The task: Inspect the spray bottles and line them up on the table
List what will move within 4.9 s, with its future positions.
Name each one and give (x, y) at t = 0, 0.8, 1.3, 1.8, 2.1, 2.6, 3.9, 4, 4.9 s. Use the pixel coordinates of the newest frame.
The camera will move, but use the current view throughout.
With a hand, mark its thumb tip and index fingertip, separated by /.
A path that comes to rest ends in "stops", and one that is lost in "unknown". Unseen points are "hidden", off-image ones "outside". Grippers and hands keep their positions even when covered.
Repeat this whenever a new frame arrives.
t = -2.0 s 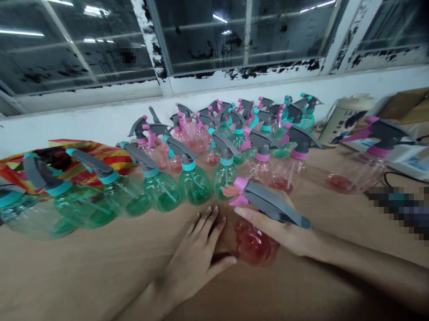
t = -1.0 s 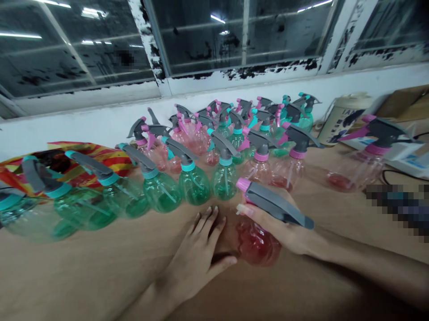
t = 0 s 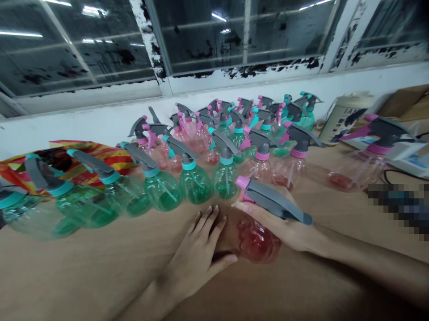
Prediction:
pink spray bottle: (259, 226) (260, 231) (267, 233) (353, 201) (333, 171) (324, 166) stops
pink spray bottle: (358, 166) (358, 166) (358, 166) (358, 166) (358, 166) (371, 148) (402, 174) (396, 217) (231, 285)
left hand: (237, 259)/(227, 218) (238, 257)/(226, 218) (236, 253)/(225, 218) (233, 248)/(223, 214) (228, 244)/(223, 213) (222, 236)/(221, 206) (219, 236)/(219, 207) (221, 249)/(223, 216) outside/(221, 245)
right hand: (239, 204)/(242, 210) (242, 229)/(240, 183) (270, 246)/(265, 200) (364, 203)/(357, 187) (339, 168)/(340, 160) (326, 159)/(331, 149) outside/(416, 155) (413, 194)/(400, 189) (214, 286)/(204, 231)

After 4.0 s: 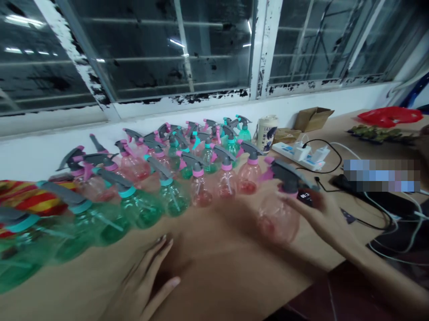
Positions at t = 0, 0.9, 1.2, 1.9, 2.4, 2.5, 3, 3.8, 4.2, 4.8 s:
pink spray bottle: (280, 212) outside outside (125, 301) (117, 302) (124, 299) (103, 308) (121, 298) (108, 305) (118, 301)
left hand: (166, 276)/(167, 241) outside/(158, 272) outside/(166, 259) outside/(166, 255) outside/(166, 255) (170, 320)/(165, 255) outside/(166, 257) outside/(167, 258) stops
right hand: (280, 195)/(280, 192) (128, 319)/(122, 266) (153, 270)/(144, 273) (154, 253)/(156, 255) (151, 261)/(144, 257) (155, 259)/(149, 257) (140, 266)/(139, 267) (150, 261)/(149, 273) (144, 264)/(133, 264) (149, 262)/(145, 248)

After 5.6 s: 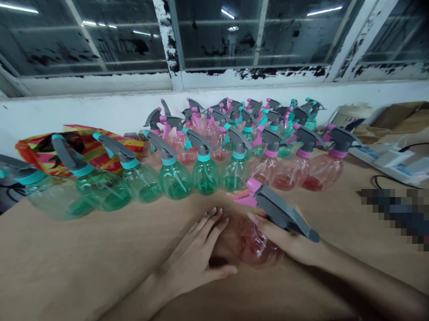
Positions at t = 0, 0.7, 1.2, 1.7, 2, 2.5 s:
right hand: (251, 214)/(255, 225) (248, 213)/(246, 212) (249, 214)/(260, 226) (248, 211)/(245, 210) (248, 213)/(247, 211) (245, 237)/(244, 187)

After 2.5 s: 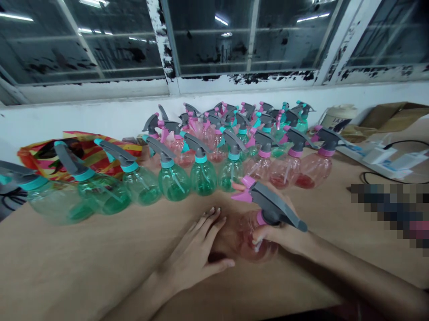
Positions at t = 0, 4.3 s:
pink spray bottle: (259, 230) (351, 166)
right hand: (240, 231)/(239, 185) (226, 266)/(223, 244)

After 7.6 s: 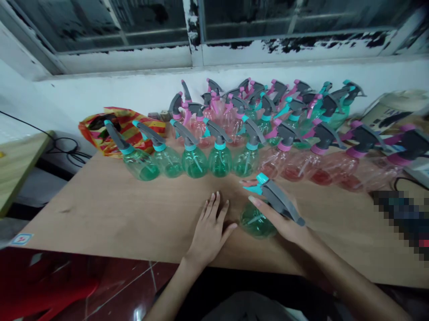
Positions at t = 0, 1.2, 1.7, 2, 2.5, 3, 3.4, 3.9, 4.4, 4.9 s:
green spray bottle: (259, 217) (246, 211) (245, 211) (245, 211) (248, 214) stops
left hand: (234, 223)/(229, 202) (219, 217)/(214, 197) stops
right hand: (251, 199)/(245, 186) (233, 192)/(232, 192) (232, 192)/(223, 181) (233, 193)/(222, 178) (233, 193)/(233, 194) (234, 194)/(226, 188) (233, 195)/(228, 189) (234, 195)/(229, 189) (234, 194)/(226, 186) (235, 194)/(231, 193)

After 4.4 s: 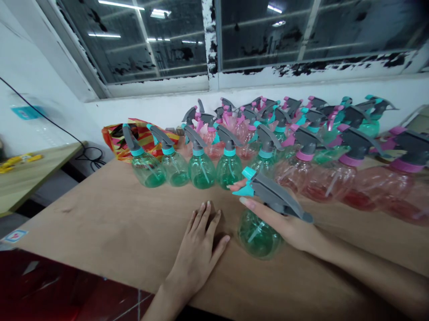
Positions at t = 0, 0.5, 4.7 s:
green spray bottle: (261, 229) (261, 230) (118, 174)
green spray bottle: (147, 168) (147, 168) (126, 176)
left hand: (226, 237)/(221, 213) (226, 236)/(221, 213) (127, 186)/(113, 169)
right hand: (243, 201)/(234, 191) (244, 201)/(240, 201) (127, 159)/(140, 156)

